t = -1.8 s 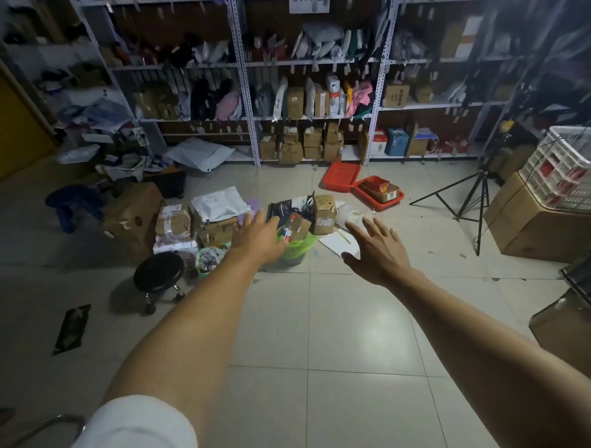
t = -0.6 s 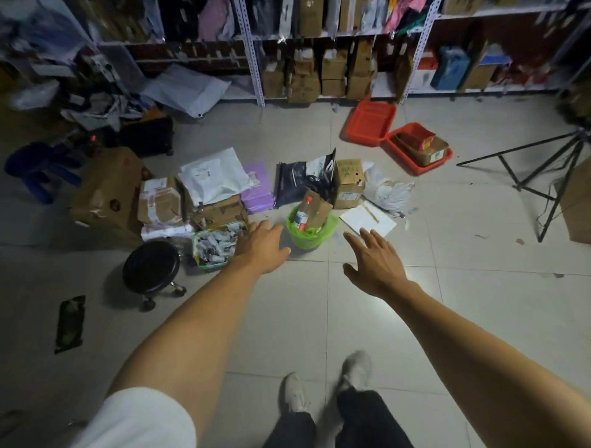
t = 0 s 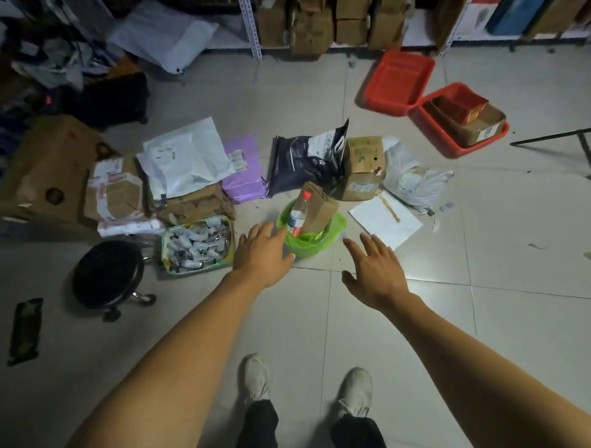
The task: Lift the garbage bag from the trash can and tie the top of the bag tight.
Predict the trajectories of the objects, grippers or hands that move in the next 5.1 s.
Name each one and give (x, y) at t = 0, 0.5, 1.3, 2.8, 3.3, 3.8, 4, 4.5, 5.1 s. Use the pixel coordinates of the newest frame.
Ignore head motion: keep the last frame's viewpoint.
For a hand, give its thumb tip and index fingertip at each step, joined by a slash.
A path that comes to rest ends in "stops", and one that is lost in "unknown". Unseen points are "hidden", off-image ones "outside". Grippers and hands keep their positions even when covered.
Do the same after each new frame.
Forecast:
filled green garbage bag: (311, 231) (311, 231) (311, 231) (305, 236) (301, 233) (306, 229) (305, 224) stops
left hand: (292, 254)/(282, 230) (289, 250)/(284, 235) (269, 234)/(271, 227) (278, 240)/(281, 237) (273, 232)/(278, 231) (275, 220)/(278, 221) (279, 219)/(279, 220) (280, 194)/(278, 193) (277, 188)/(278, 190)
right hand: (341, 270)/(347, 234) (320, 255)/(326, 234) (329, 242)/(334, 231) (329, 242)/(327, 239) (331, 243)/(329, 243) (335, 230)/(337, 229) (337, 222)/(337, 218) (340, 193)/(338, 191) (340, 203)/(335, 199)

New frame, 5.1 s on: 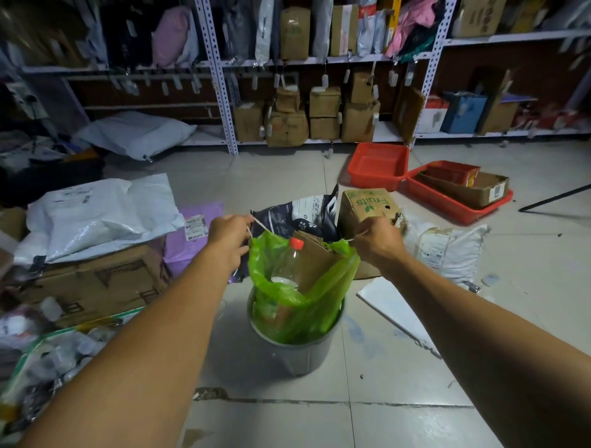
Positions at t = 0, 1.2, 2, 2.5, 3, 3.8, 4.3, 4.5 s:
filled green garbage bag: (299, 291) (299, 271) (306, 276) (303, 278) stops
left hand: (253, 221)/(254, 221) (279, 178)/(277, 154) (342, 199)/(341, 203) (310, 184)/(319, 198) (294, 193)/(302, 205) (302, 222)/(301, 220) (321, 210)/(318, 217) (306, 197)/(309, 219)
right hand: (365, 241)/(353, 237) (333, 172)/(333, 158) (331, 159)/(328, 153) (317, 199)/(314, 195) (345, 204)/(347, 215) (317, 219)/(310, 231) (320, 205)/(319, 222) (317, 206)/(318, 221)

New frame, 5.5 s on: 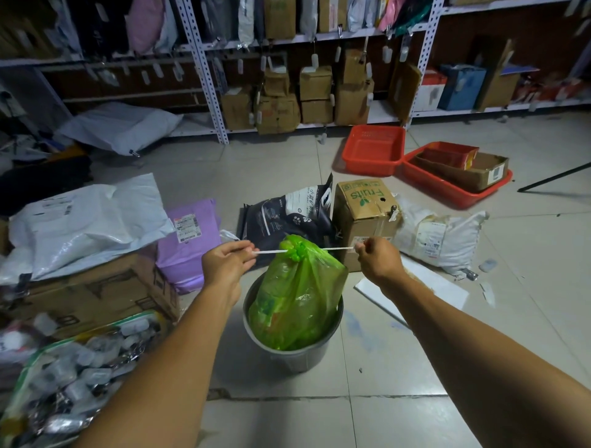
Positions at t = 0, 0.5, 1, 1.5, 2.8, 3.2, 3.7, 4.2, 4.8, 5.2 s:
left hand: (253, 253)/(251, 246) (264, 244)/(264, 255) (289, 237)/(288, 236) (290, 241)/(292, 244) (301, 239)/(302, 247) (307, 244)/(303, 259) (306, 242)/(307, 257) (302, 244)/(293, 235) (294, 248)/(289, 247) (294, 249)/(288, 248)
right hand: (358, 242)/(361, 260) (350, 248)/(356, 245) (315, 238)/(313, 241) (322, 240)/(322, 254) (318, 237)/(318, 243) (312, 235)/(310, 233) (310, 244)/(304, 242) (303, 245)/(307, 251) (298, 249)/(300, 252) (301, 250)/(301, 242)

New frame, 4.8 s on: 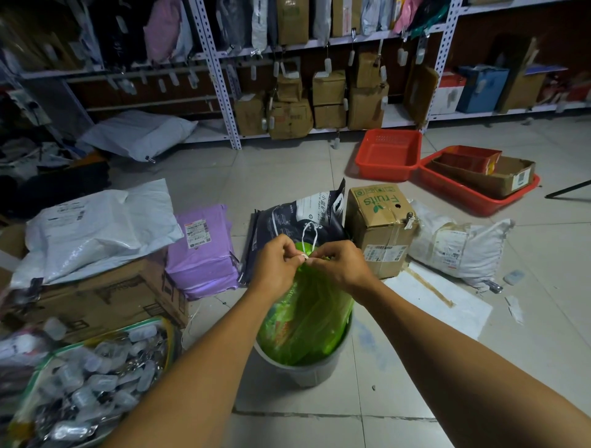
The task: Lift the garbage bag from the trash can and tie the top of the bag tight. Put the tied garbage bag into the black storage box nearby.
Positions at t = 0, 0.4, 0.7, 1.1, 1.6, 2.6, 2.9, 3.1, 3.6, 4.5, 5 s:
filled green garbage bag: (306, 312) (305, 313) (307, 313) (306, 313) (304, 311) (299, 313) (300, 310) (300, 310) (294, 307) (264, 222) hidden
left hand: (302, 257)/(297, 257) (303, 259)/(296, 258) (303, 255)/(296, 257) (305, 263)/(311, 257) (298, 264)/(295, 269) (256, 306)/(254, 292) (257, 316)/(252, 290) (254, 318)/(256, 295) (249, 292)/(248, 276) (188, 187)/(200, 180) unknown
right hand: (306, 258)/(309, 261) (310, 259)/(310, 251) (312, 259)/(311, 263) (318, 260)/(311, 266) (326, 263)/(325, 267) (307, 273)/(306, 258) (313, 277)/(313, 257) (318, 278)/(313, 260) (315, 249)/(308, 247) (293, 113)/(276, 109) unknown

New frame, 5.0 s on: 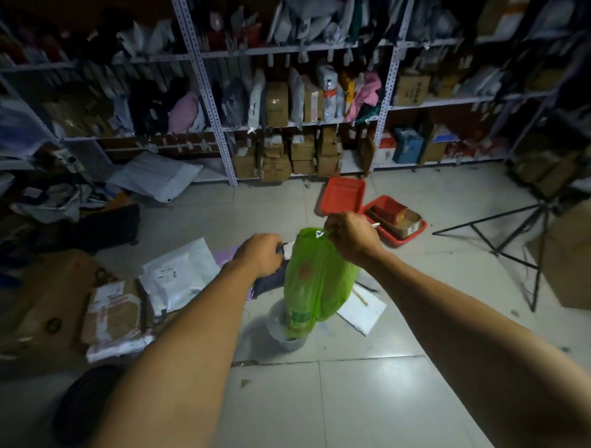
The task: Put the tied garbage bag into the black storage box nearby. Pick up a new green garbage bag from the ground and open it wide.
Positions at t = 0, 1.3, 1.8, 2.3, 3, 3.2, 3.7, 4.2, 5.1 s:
filled green garbage bag: (317, 280) outside outside outside outside outside outside outside outside
left hand: (279, 255)/(281, 250) outside outside outside outside outside outside outside unknown
right hand: (332, 233)/(325, 230) outside outside outside outside outside outside outside unknown

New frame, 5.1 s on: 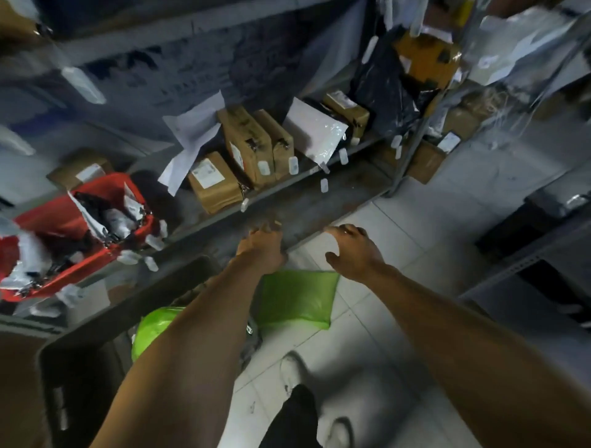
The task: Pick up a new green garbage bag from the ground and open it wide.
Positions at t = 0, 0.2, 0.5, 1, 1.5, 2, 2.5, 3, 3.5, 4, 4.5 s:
empty green garbage bag: (295, 297) (295, 297) (295, 297) (295, 297) (299, 293) (318, 286) (325, 231) (290, 199) (212, 307) outside hidden
left hand: (287, 254)/(279, 229) (298, 251)/(293, 235) (298, 274)/(294, 265) (302, 310)/(301, 304) (293, 324)/(293, 322) (301, 281)/(297, 283) (300, 204)/(289, 201) (225, 177)/(217, 176) (108, 414)/(96, 413) unknown
right hand: (329, 253)/(330, 226) (333, 253)/(336, 232) (331, 276)/(334, 262) (324, 315)/(324, 305) (322, 324)/(321, 321) (337, 286)/(338, 286) (346, 200)/(350, 205) (296, 135)/(303, 141) (185, 252)/(198, 248) unknown

